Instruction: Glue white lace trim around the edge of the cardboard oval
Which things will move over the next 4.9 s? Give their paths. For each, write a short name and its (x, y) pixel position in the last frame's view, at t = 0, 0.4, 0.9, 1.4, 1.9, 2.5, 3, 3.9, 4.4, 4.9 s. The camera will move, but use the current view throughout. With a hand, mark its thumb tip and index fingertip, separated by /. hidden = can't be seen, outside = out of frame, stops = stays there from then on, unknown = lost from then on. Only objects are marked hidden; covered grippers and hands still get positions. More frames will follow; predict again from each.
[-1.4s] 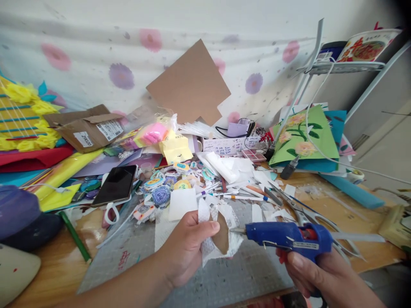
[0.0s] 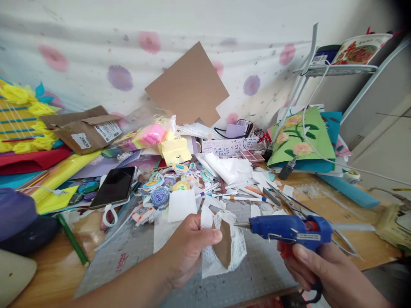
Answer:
blue hot glue gun: (292, 232) (289, 235) (285, 239) (289, 236) (293, 240) (290, 253) (289, 261) (281, 265) (297, 265) (288, 259)
cardboard oval with white lace trim: (223, 243) (221, 237) (222, 239) (222, 244) (222, 244) (216, 218) (218, 222) (220, 227) (215, 222) (218, 223)
left hand: (227, 234)/(231, 229) (226, 228)/(229, 228) (225, 229)/(229, 231) (226, 236)/(229, 233) (226, 233)/(230, 231) (215, 211)/(220, 207) (218, 215)/(225, 214) (220, 221)/(227, 222) (215, 213)/(219, 208) (218, 216)/(222, 212)

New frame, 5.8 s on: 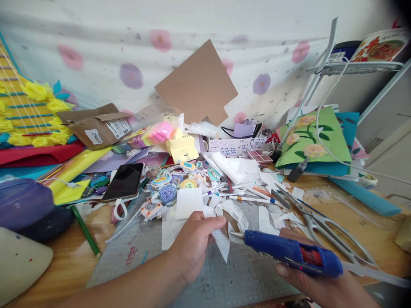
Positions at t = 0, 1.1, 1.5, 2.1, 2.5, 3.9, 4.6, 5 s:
blue hot glue gun: (293, 253) (302, 254) (295, 251) (288, 210) (284, 205) (298, 205) (282, 215) (299, 219)
cardboard oval with white lace trim: (229, 225) (229, 225) (229, 226) (231, 217) (233, 222) (245, 231) (235, 255) (223, 228)
left hand: (226, 217)/(222, 216) (228, 219)/(227, 213) (230, 220)/(234, 219) (235, 215)/(243, 213) (237, 219)/(245, 215) (222, 210)/(240, 221) (234, 246)/(252, 239) (215, 214)/(239, 207)
right hand: (275, 264)/(279, 269) (286, 266)/(283, 257) (281, 263)/(278, 246) (267, 214)/(264, 199) (263, 214)/(263, 198) (271, 221)/(269, 207) (259, 238)/(255, 224) (277, 227)/(270, 219)

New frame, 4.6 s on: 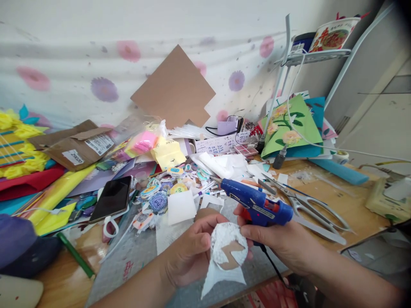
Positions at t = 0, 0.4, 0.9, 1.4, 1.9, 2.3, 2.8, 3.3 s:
blue hot glue gun: (258, 204) (276, 205) (281, 204) (325, 204) (364, 199) (392, 213) (369, 195) (332, 180)
cardboard oval with white lace trim: (228, 250) (214, 226) (166, 212) (174, 208) stops
left hand: (213, 242)/(234, 232) (194, 216)/(221, 204) (198, 192)/(199, 194) (255, 305)/outside outside unknown
right hand: (240, 230)/(237, 217) (257, 215)/(253, 209) (258, 206)/(258, 206) (300, 210)/(300, 211) (340, 205)/(343, 208) (362, 218)/(365, 217) (348, 201)/(358, 210) (331, 180)/(329, 177)

